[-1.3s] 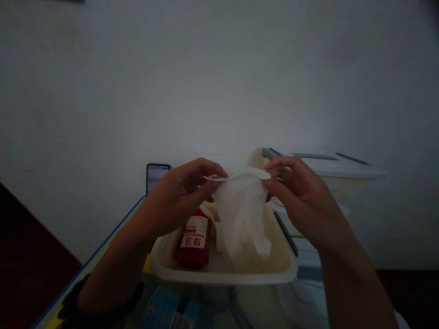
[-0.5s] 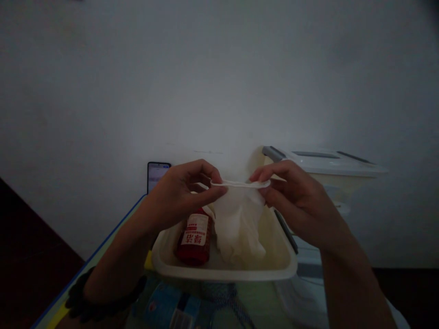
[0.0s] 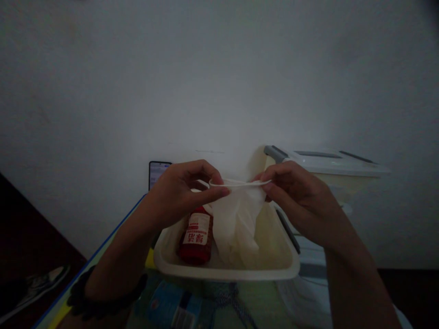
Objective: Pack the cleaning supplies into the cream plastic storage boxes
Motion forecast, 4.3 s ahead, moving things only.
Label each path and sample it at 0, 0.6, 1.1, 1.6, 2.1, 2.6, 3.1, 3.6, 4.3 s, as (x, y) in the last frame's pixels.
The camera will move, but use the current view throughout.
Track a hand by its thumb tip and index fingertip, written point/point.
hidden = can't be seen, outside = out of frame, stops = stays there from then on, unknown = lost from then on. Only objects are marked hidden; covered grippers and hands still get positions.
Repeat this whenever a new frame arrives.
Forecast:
white disposable glove: (237, 218) (233, 212) (235, 213) (240, 212) (244, 214) (238, 211) (239, 212) (239, 214) (239, 208)
left hand: (229, 193)/(218, 190) (224, 190)/(216, 188) (228, 186)/(219, 188) (225, 188)/(220, 187) (228, 190)/(221, 186) (225, 180)/(222, 176) (222, 189)/(222, 186) (225, 190)/(225, 190) (228, 193)/(222, 190)
right hand: (265, 187)/(262, 185) (251, 196)/(253, 199) (260, 201)/(257, 193) (267, 192)/(261, 196) (264, 193)/(268, 191) (266, 189)/(270, 201) (264, 192)/(264, 196) (262, 193)/(268, 200) (257, 197)/(259, 203)

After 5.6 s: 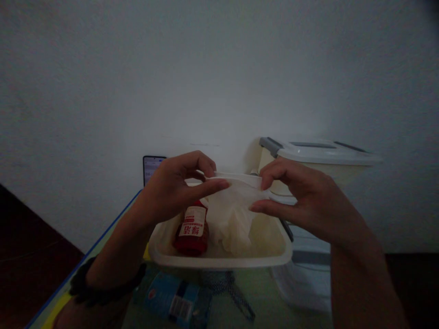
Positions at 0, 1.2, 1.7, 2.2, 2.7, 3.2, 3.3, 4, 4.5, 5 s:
white disposable glove: (233, 203) (226, 200) (230, 203) (238, 201) (241, 203) (246, 218) (246, 218) (233, 213) (228, 212) (231, 218)
left hand: (227, 184)/(210, 187) (224, 182)/(212, 182) (222, 183)/(216, 179) (222, 176)/(219, 173) (226, 189)/(209, 184) (231, 203)/(205, 201) (234, 205)/(209, 202) (237, 194)/(225, 192) (235, 196)/(226, 198) (238, 209)/(236, 209)
right hand: (251, 204)/(263, 191) (244, 203)/(248, 200) (249, 192)/(253, 187) (260, 179)/(268, 184) (256, 185)/(270, 184) (268, 203)/(282, 204) (269, 199)/(284, 199) (248, 192)/(251, 191) (236, 210)/(240, 203) (237, 212)/(236, 203)

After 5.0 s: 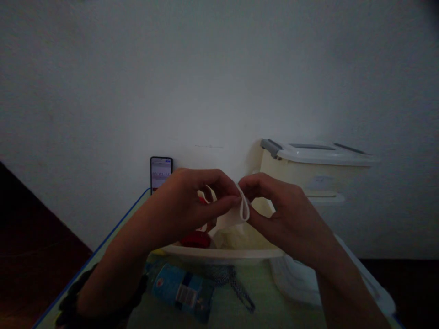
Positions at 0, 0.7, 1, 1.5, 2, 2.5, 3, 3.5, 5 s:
white disposable glove: (232, 210) (237, 203) (234, 205) (238, 203) (232, 207) (226, 209) (230, 206) (231, 207) (233, 201)
left hand: (238, 202)/(236, 203) (227, 198)/(227, 194) (223, 196)/(224, 194) (224, 190)/(220, 186) (230, 193)/(230, 192) (229, 193)/(229, 190) (234, 190)/(231, 189) (237, 181)/(230, 180) (236, 190)/(234, 177)
right hand: (238, 206)/(236, 198) (248, 197)/(247, 193) (247, 196)/(241, 191) (249, 190)/(256, 188) (247, 193)/(243, 186) (233, 210)/(239, 194) (246, 191)/(243, 193) (243, 191)/(245, 189) (244, 205)/(244, 198)

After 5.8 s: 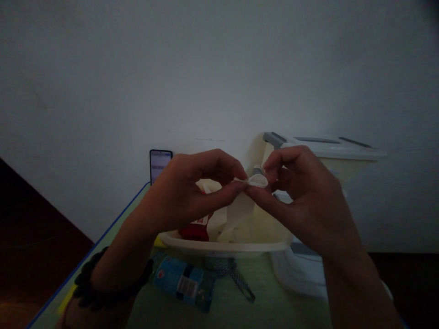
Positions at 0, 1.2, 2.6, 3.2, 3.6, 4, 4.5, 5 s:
white disposable glove: (238, 199) (263, 184) (233, 193) (235, 189) (232, 193) (231, 193) (231, 194) (238, 195)
left hand: (244, 189)/(244, 183) (250, 196)/(244, 194) (236, 174)/(234, 171) (233, 190)/(236, 171) (234, 178)/(235, 150) (240, 173)/(240, 156) (241, 176)/(238, 152) (235, 178)/(229, 156)
right hand: (250, 190)/(265, 174) (303, 144)/(317, 154) (248, 182)/(245, 190) (251, 181)/(251, 181) (253, 188)/(258, 189) (244, 208)/(237, 198) (244, 204)/(236, 197) (245, 190)/(236, 182)

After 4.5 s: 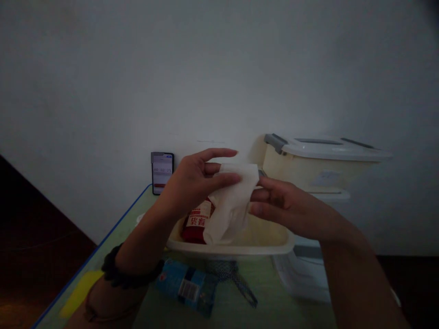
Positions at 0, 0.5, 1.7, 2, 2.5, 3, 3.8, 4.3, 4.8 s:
white disposable glove: (233, 197) (239, 198) (243, 196) (234, 190) (232, 215) (233, 221) (233, 221) (233, 221) hidden
white box lid with grey handle: (312, 260) (312, 260) (312, 260) (312, 260) (312, 260) (312, 260) (335, 273) (381, 274) (216, 216)
left hand: (242, 179)/(239, 155) (236, 181)/(230, 159) (226, 187)/(235, 177) (236, 189)/(236, 177) (224, 201)/(223, 200) (217, 193)/(216, 194) (199, 183)/(198, 179) (196, 180)/(197, 181) (178, 166)/(195, 184)
right hand: (245, 207)/(237, 200) (246, 193)/(237, 185) (263, 182)/(249, 187) (257, 186)/(244, 188) (236, 211)/(233, 207) (255, 190)/(253, 187) (298, 256)/(291, 243) (377, 260)/(360, 249) (221, 206)/(213, 198)

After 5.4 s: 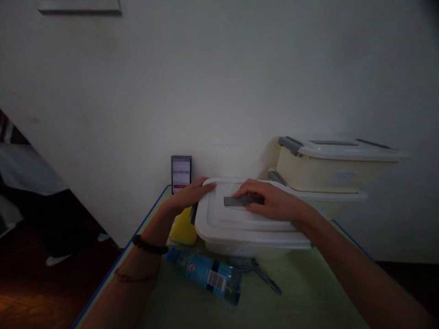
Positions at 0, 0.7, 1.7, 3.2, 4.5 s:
white box lid with grey handle: (252, 210) (246, 210) (247, 212) (247, 209) (344, 256)
cream plastic storage box: (251, 247) (251, 247) (251, 247) (248, 251) (349, 287)
left hand: (219, 184)/(218, 188) (217, 183)/(212, 191) (212, 187)/(212, 192) (210, 176)/(208, 179) (294, 167)/(293, 167)
right hand: (250, 207)/(234, 200) (256, 200)/(249, 189) (282, 196)/(274, 188) (278, 194)/(275, 192) (351, 178)/(342, 177)

